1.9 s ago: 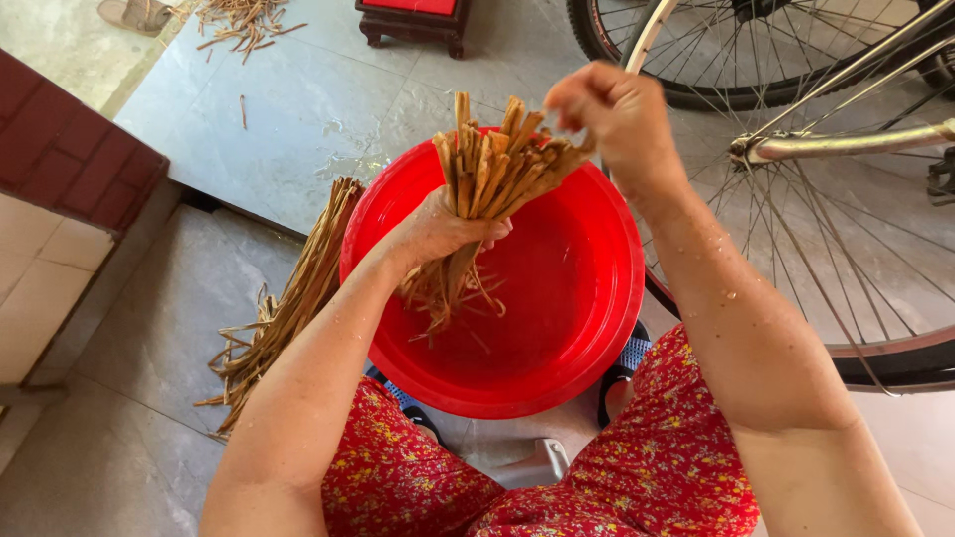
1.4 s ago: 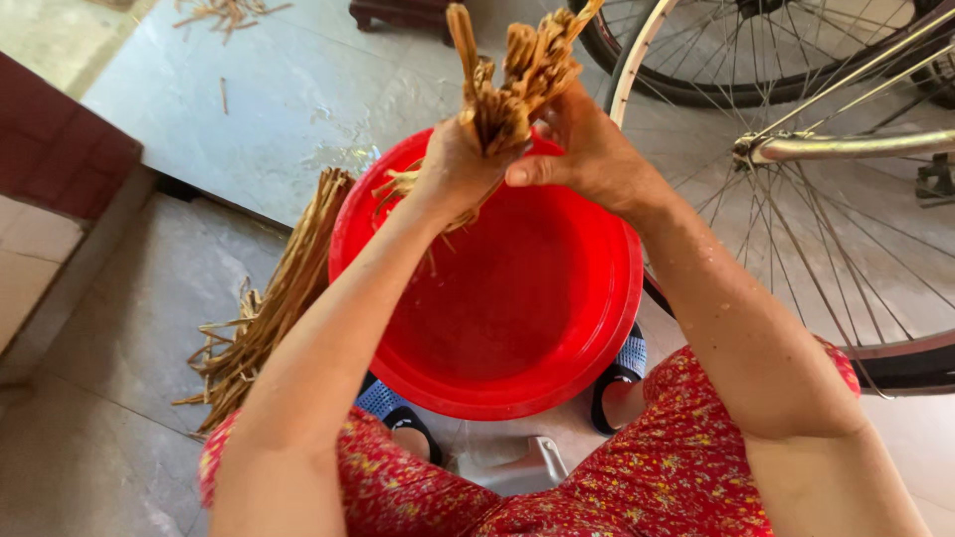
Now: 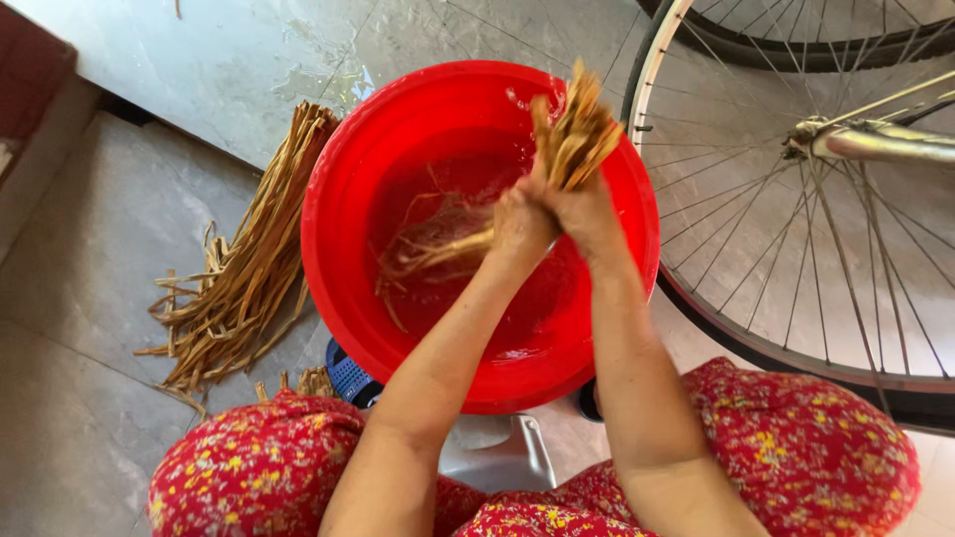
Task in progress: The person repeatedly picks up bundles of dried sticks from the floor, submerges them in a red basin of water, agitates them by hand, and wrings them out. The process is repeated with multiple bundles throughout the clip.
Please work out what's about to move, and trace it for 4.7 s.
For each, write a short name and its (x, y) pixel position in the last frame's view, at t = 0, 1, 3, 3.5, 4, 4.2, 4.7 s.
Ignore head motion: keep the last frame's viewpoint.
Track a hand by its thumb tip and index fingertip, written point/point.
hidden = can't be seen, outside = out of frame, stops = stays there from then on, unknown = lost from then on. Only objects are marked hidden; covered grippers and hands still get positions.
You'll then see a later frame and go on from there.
bundle of dried tan stalks: (534, 201) (480, 280) hidden (389, 186) (133, 223) (57, 234) (277, 231)
left hand: (553, 197)/(547, 181) (466, 316)/(466, 290) (496, 206)/(449, 81) (496, 124)/(464, 62) unknown
right hand: (529, 184)/(541, 150) (528, 256)/(525, 258) unknown

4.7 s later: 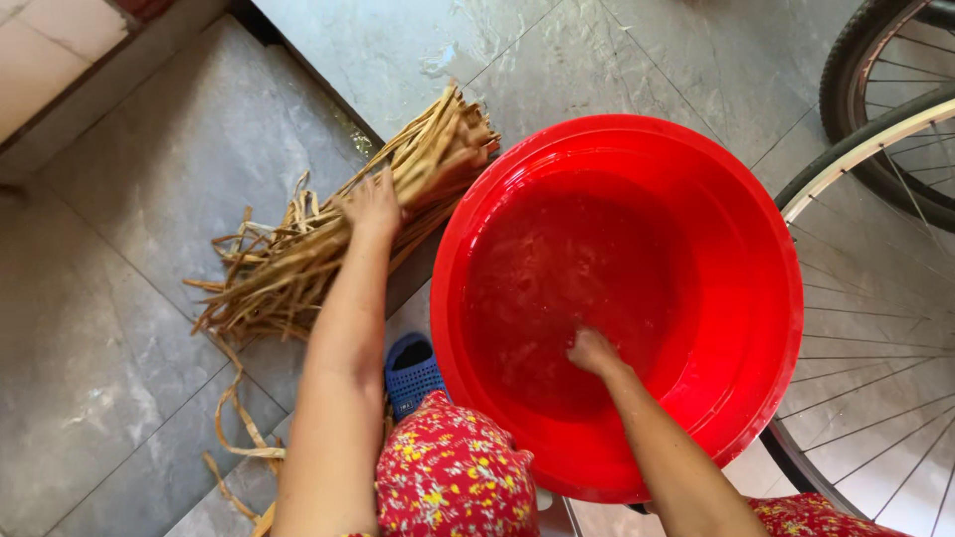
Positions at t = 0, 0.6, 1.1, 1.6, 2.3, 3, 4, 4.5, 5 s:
bundle of dried tan stalks: (373, 201) (348, 229) hidden hidden hidden hidden hidden hidden hidden
bundle of dried tan stalks: hidden hidden hidden (330, 473) (309, 472) (287, 473) (29, 505) (792, 268) (579, 327)
left hand: (402, 212)/(382, 157) (283, 339)/(245, 314) (331, 478)/(264, 461) (345, 471)/(313, 454) (320, 494)/(302, 461) (310, 484)/(298, 460) (43, 420)/(59, 359) (769, 288)/(824, 226) (597, 357)/(584, 330)
right hand: (565, 354)/(577, 335) (555, 361)/(557, 317) (549, 355)/(552, 323) (543, 341)/(544, 316) (546, 340)/(540, 327) (549, 342)/(541, 333) (557, 321)/(550, 297) (848, 307)/(866, 267) (614, 317)/(607, 318)

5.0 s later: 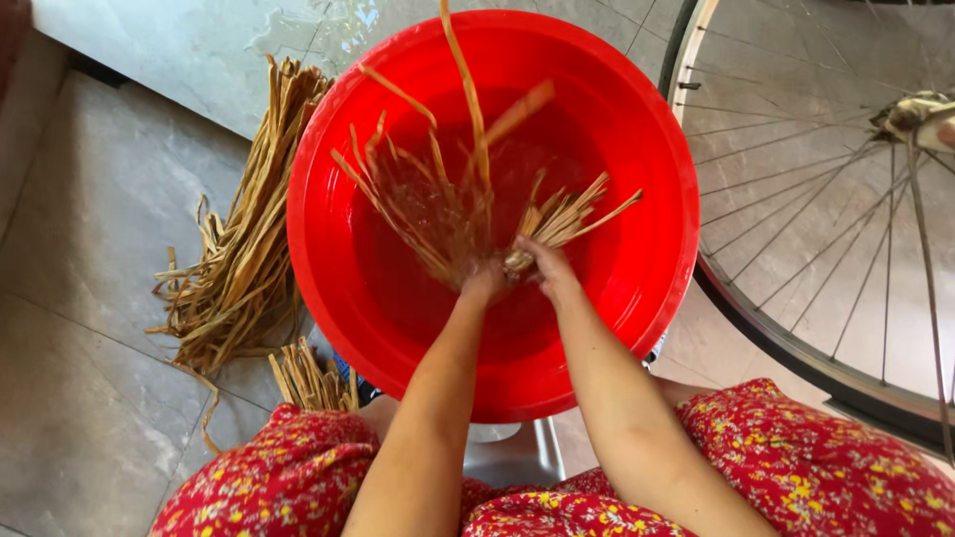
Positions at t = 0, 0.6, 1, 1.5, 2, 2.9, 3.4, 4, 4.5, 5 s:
bundle of dried tan stalks: (495, 261) (533, 264) (507, 255) (495, 280) (486, 289) (456, 258) (508, 284) (487, 282) (496, 274) (506, 259)
left hand: (521, 284)/(504, 260) (558, 283)/(550, 250) (533, 240)/(527, 205) (526, 258)/(537, 246) (510, 223)/(514, 234) (465, 197)/(494, 200) (489, 211)/(499, 217) (468, 191)/(487, 193) (525, 231)/(506, 210) (461, 204)/(469, 215)
right hand: (524, 237)/(522, 239) (537, 209)/(535, 201) (505, 209)/(506, 194) (540, 158)/(540, 140) (514, 216)/(502, 211) (452, 236)/(475, 205) (536, 210)/(546, 205) (480, 212)/(475, 215) (531, 206)/(516, 208) (509, 222)/(517, 219)

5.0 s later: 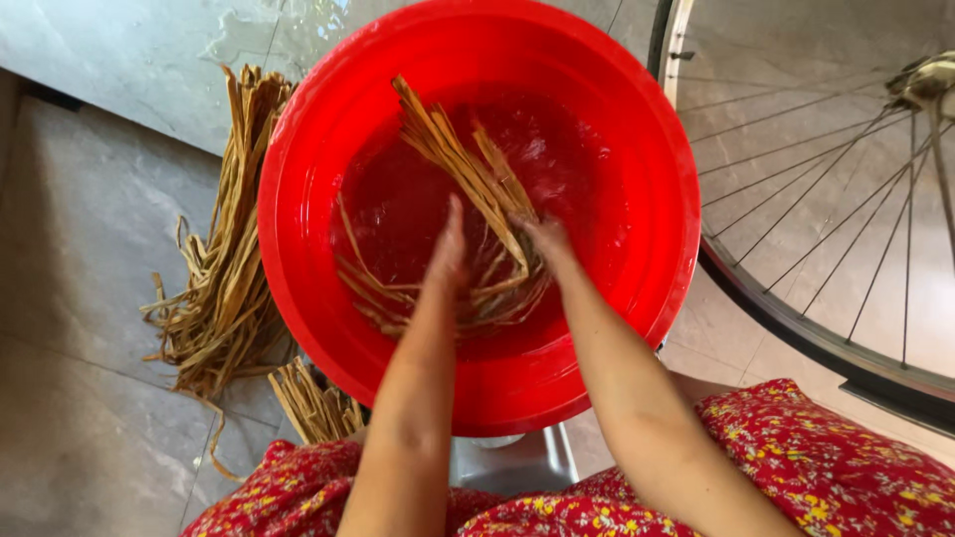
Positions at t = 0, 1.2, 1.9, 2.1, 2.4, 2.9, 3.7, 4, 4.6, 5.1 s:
bundle of dried tan stalks: (510, 246) (508, 245) (487, 234) (484, 233) (496, 232) (461, 202) (399, 200) (428, 219) (432, 219) (387, 210)
left hand: (457, 194)/(467, 203) (432, 202)/(451, 212) (472, 209)/(478, 179) (503, 228)/(475, 205) (520, 213)/(514, 216) (426, 175)/(432, 181) (430, 202)/(451, 184) (483, 208)/(509, 196) (448, 210)/(467, 198) (426, 228)/(453, 192)
right hand: (510, 208)/(519, 203) (543, 194)/(520, 199) (491, 199)/(503, 177) (473, 217)/(478, 203) (530, 185)/(515, 209) (501, 230)/(494, 231) (425, 259)/(431, 246) (512, 185)/(524, 177) (550, 186)/(550, 174) (409, 257)/(419, 253)

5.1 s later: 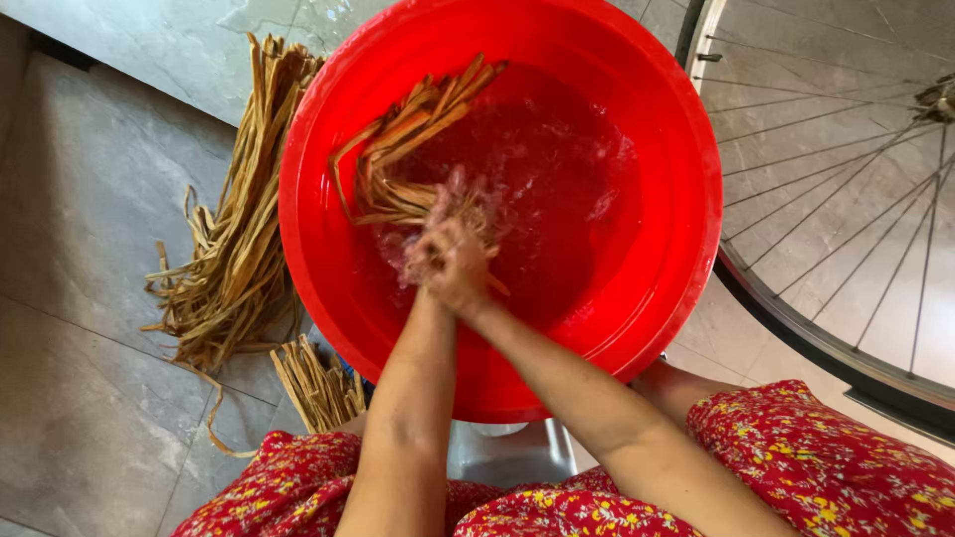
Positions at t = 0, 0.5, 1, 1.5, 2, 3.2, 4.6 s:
bundle of dried tan stalks: (406, 191) (445, 204) (435, 189) (410, 191) (440, 202) (456, 231) (486, 253)
left hand: (444, 210)/(473, 176) (471, 194)/(485, 193) (479, 193)/(500, 187) (464, 211)/(479, 206) (500, 210)/(515, 215) (445, 200)/(472, 168) (494, 220)/(497, 211)
right hand: (426, 239)/(435, 237) (570, 179)/(570, 171) (484, 184)/(490, 176) (498, 207)/(501, 193) (537, 167)/(548, 156) (429, 229)/(467, 185) (503, 238)/(496, 222)

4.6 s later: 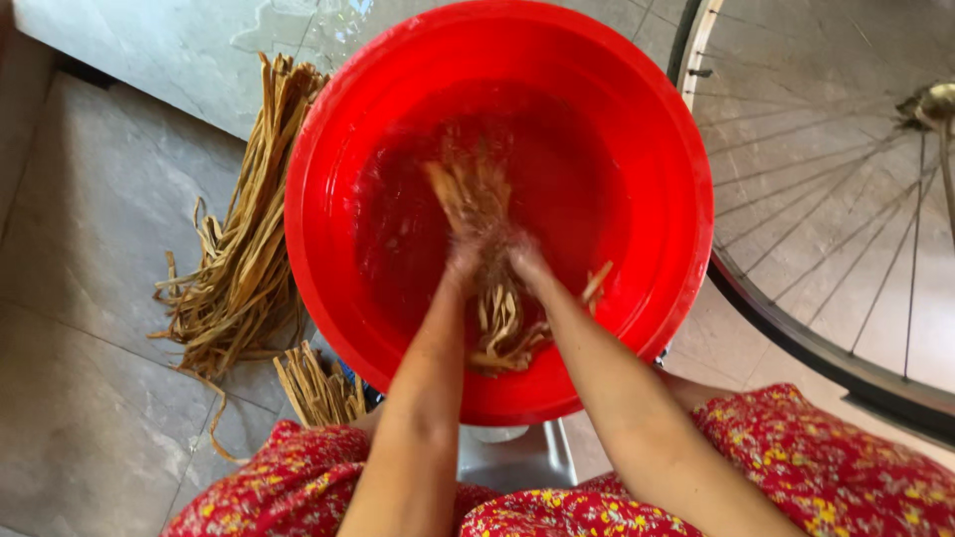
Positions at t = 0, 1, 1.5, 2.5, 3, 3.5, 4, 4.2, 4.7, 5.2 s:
bundle of dried tan stalks: (489, 254) (396, 343) (381, 314) (362, 371) (452, 412) (407, 472) (379, 406) (326, 368) (164, 300) (251, 352)
single dried tan stalk: hidden hidden hidden hidden hidden hidden (632, 287) (721, 99) outside (515, 344)
left hand: (497, 221)/(500, 212) (468, 373)/(472, 294) (446, 367)/(452, 295) (428, 426)/(437, 326) (512, 468)/(530, 373) (495, 464)/(495, 408) (473, 456)/(486, 392) (418, 413)/(417, 366) (243, 298)/(238, 263) (349, 361)/(353, 298)
right hand: (506, 240)/(499, 224) (512, 291)/(509, 255) (607, 178)/(649, 102) (910, 94)/(844, 107) (488, 508)/(452, 302) outside/(436, 324) (813, 219)/(690, 209) outside outside (555, 282)/(532, 208)

